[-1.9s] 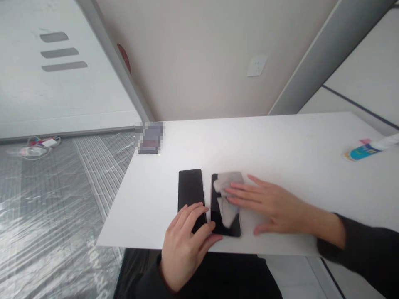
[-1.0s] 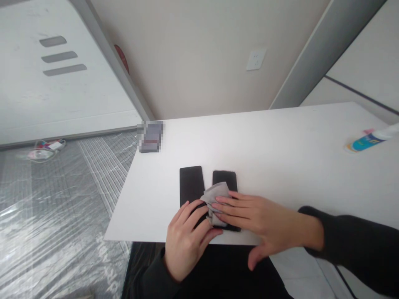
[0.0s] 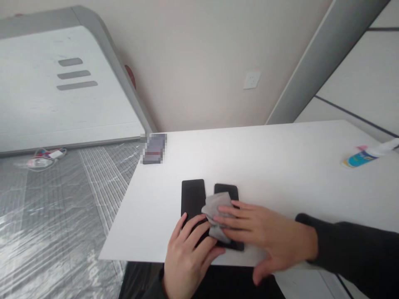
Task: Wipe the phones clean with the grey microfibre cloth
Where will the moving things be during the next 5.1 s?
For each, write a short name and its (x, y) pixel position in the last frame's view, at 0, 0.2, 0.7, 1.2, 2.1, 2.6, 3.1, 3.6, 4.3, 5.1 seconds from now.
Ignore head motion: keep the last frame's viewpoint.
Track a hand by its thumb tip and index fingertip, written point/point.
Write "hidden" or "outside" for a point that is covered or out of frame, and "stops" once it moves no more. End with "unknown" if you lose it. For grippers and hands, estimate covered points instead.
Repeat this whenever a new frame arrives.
grey microfibre cloth: (218, 214) (219, 207) (268, 206) (269, 206) (272, 201) (272, 192) (271, 201) (276, 211) (263, 207) (268, 204)
small blue and white spray bottle: (365, 157) (365, 157) (365, 157) (365, 157) (365, 157) (365, 157) (365, 157) (365, 157) (365, 157) (352, 157)
left hand: (224, 246)/(218, 242) (224, 244)/(217, 241) (220, 241)/(219, 233) (226, 256)/(231, 221) (235, 181)/(234, 164) (254, 177)/(243, 182) (278, 182)/(272, 179) (272, 255)/(273, 232) (246, 221)/(252, 197) (230, 208)/(245, 198)
right hand: (249, 263)/(217, 218) (247, 265)/(217, 220) (277, 212)/(264, 209) (270, 198)/(261, 196) (284, 185)/(265, 182) (311, 193)/(283, 186) (314, 185)/(305, 183) (335, 232)/(328, 240) (265, 204)/(259, 177) (355, 144)/(344, 144)

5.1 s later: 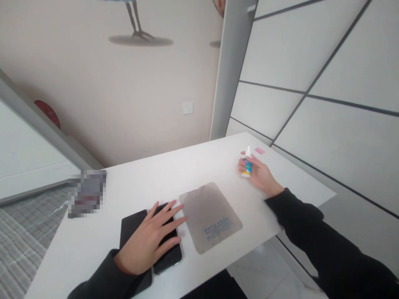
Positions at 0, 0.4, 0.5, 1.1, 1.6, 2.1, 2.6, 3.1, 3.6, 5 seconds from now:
grey microfibre cloth: (210, 217) (210, 217) (210, 217) (210, 217) (210, 217) (210, 217) (210, 217) (214, 213) (216, 211) (177, 210)
white-backed smartphone: (134, 245) (134, 245) (134, 245) (134, 245) (134, 245) (134, 245) (134, 245) (122, 258) (125, 254) (156, 248)
small blue and white spray bottle: (247, 164) (234, 185) (233, 196) (233, 204) (256, 156) (261, 156) (257, 163) stops
left hand: (178, 236)/(190, 220) (176, 232)/(185, 217) (175, 231)/(185, 217) (176, 230)/(184, 215) (173, 224)/(180, 213) (155, 243)/(166, 222) (150, 288)/(130, 252) (129, 298)/(110, 265) (120, 284)/(102, 244) (161, 280)/(118, 243)
right hand: (243, 157)/(241, 156) (229, 176)/(215, 170) (224, 184)/(213, 172) (222, 203)/(213, 200) (248, 158)/(249, 155) (253, 160)/(265, 146) (211, 210)/(199, 201) (204, 201)/(202, 186) (213, 192)/(221, 199) (172, 259)/(162, 220)

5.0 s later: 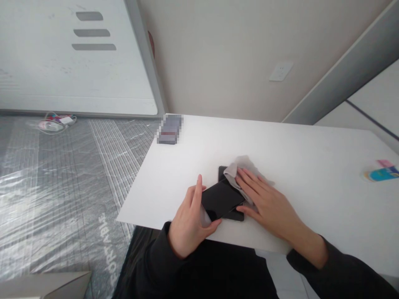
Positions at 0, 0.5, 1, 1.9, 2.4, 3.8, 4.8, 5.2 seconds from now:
grey microfibre cloth: (243, 174) (240, 176) (227, 184) (223, 198) (222, 196) (224, 201) (233, 182) (228, 191)
left hand: (215, 218)/(201, 174) (216, 219)/(205, 178) (219, 220)/(206, 179) (220, 222)/(205, 179) (215, 218)/(206, 178) (216, 222)/(203, 176) (224, 222)/(201, 175) (225, 225)/(200, 175)
right hand: (231, 210)/(231, 176) (227, 210)/(230, 172) (219, 223)/(221, 178) (220, 270)/(209, 205) (212, 277)/(202, 203) (230, 277)/(216, 209) (228, 224)/(230, 173) (230, 243)/(216, 194)

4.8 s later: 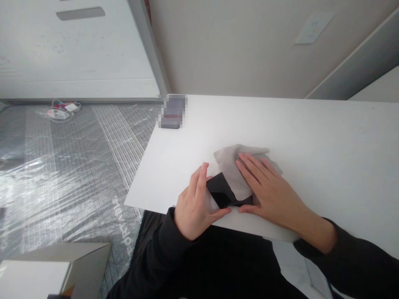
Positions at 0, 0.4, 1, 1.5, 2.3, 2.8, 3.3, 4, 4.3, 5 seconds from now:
grey microfibre cloth: (242, 169) (236, 178) (246, 173) (230, 183) (245, 174) (248, 177) (221, 198) (243, 198) (261, 181) (261, 189)
white-backed smartphone: (236, 179) (239, 181) (238, 181) (239, 182) (238, 182) (237, 180) (244, 184) (254, 190) (249, 194) (247, 197)
left hand: (230, 209)/(206, 161) (231, 212)/(205, 161) (228, 208)/(211, 163) (216, 203)/(212, 164) (225, 204)/(211, 164) (222, 199)/(215, 175) unknown
right hand: (235, 212)/(239, 159) (236, 229)/(223, 181) (247, 204)/(239, 168) (225, 240)/(209, 203) (243, 219)/(234, 175) (241, 218)/(243, 171) (215, 237)/(210, 191) (232, 226)/(229, 192) (274, 191)/(261, 180) (258, 209)/(245, 199)

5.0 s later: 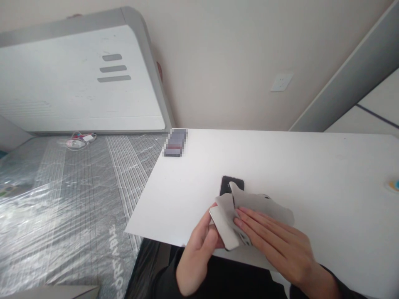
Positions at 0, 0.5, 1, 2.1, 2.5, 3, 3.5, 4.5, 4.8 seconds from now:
grey microfibre cloth: (252, 213) (244, 206) (239, 221) (240, 217) (241, 225) (238, 212) (235, 229) (233, 224) (238, 228)
left hand: (218, 230)/(221, 202) (219, 228)/(221, 207) (225, 239)/(224, 219) (228, 249)/(224, 215) (228, 268)/(233, 220) (224, 255)/(230, 213) (235, 258)/(235, 209) (235, 256)/(237, 216) (238, 256)/(235, 210)
right hand: (253, 234)/(238, 222) (234, 251)/(235, 191) (235, 289)/(228, 203) (238, 227)/(228, 205) (226, 234)/(217, 202) (229, 229)/(218, 196) (230, 224)/(230, 187) (227, 219)/(235, 181) (236, 236)/(231, 200)

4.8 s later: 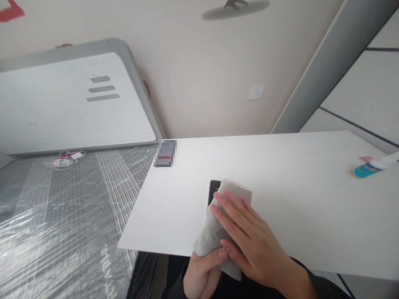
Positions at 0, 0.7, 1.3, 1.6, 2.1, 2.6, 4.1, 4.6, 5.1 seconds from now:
grey microfibre cloth: (221, 227) (221, 221) (226, 216) (228, 211) (225, 228) (226, 218) (232, 231) (231, 218) (215, 219)
white-backed smartphone: (229, 223) (226, 223) (230, 228) (229, 227) (229, 220) (228, 225) hidden (235, 234) (224, 217)
left hand: (224, 252)/(222, 211) (216, 251)/(219, 211) (216, 248)/(223, 217) (211, 244)/(221, 218) (208, 240)/(217, 218) (216, 248)/(222, 215) unknown
right hand: (222, 235)/(214, 201) (213, 237)/(208, 201) (217, 233)/(211, 198) (217, 233)/(210, 199) (213, 245)/(202, 210) (213, 237)/(204, 202) (216, 251)/(210, 249) (220, 232)/(206, 207) (200, 235)/(192, 199)

